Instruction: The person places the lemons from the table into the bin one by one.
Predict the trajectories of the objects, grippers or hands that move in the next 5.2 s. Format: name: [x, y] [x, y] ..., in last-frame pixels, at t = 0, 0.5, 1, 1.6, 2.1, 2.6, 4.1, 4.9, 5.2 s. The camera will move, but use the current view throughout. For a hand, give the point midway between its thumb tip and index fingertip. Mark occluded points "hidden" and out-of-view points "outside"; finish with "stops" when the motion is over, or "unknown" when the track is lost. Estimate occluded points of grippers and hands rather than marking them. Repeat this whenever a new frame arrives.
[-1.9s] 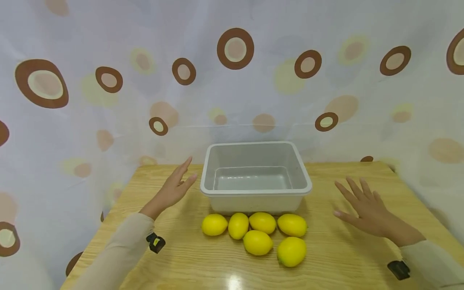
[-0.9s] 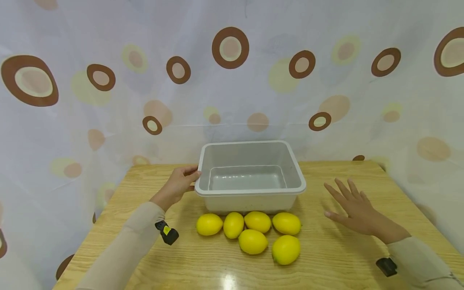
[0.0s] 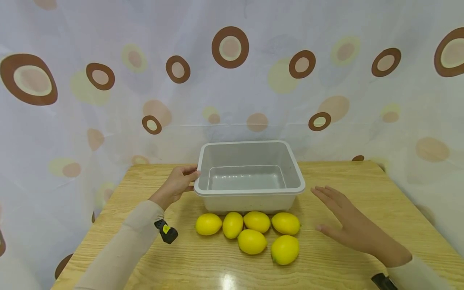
yellow lemon: [285, 250] [285, 250] [285, 250] [284, 250] [282, 250] [287, 256] [280, 177] [261, 137] [258, 138]
right hand: [316, 206] [290, 237] [280, 249] [279, 253] [277, 252] [282, 257] [277, 178] [260, 141] [256, 141]

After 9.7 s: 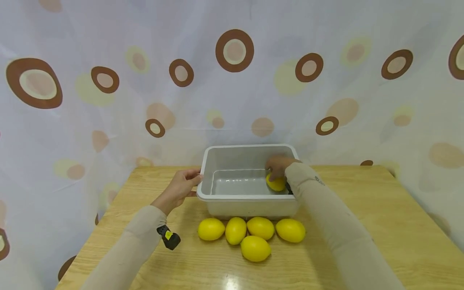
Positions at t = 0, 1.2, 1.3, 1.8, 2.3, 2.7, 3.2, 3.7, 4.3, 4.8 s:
right hand: [272, 173] [267, 153] [269, 154] [281, 170] [276, 207] [260, 242] [254, 252] [251, 254] [252, 254] [252, 258]

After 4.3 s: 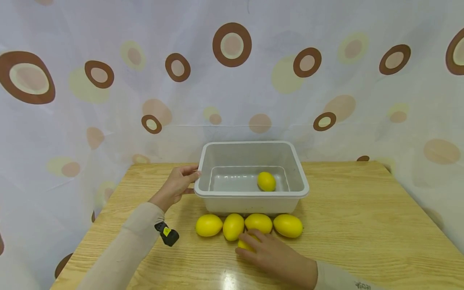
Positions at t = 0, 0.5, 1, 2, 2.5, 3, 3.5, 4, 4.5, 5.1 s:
yellow lemon: [251, 246] [250, 251] [251, 237] [255, 155] [257, 141] [257, 143] [256, 154] [257, 161] [256, 166] [259, 170]
right hand: [250, 249] [249, 254] [254, 238] [254, 161] [257, 144] [257, 146] [257, 157] [257, 163] [256, 167] [259, 169]

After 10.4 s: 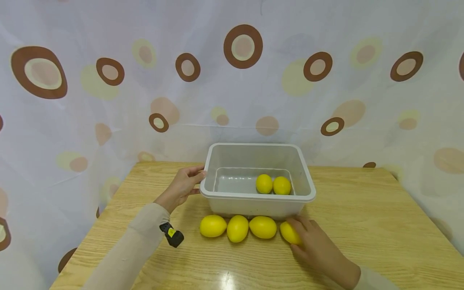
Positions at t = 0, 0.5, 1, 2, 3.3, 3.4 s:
yellow lemon: [293, 233] [294, 242] [290, 246] [302, 168] [259, 153] [257, 154]
right hand: [292, 229] [291, 237] [287, 242] [302, 170] [261, 154] [259, 155]

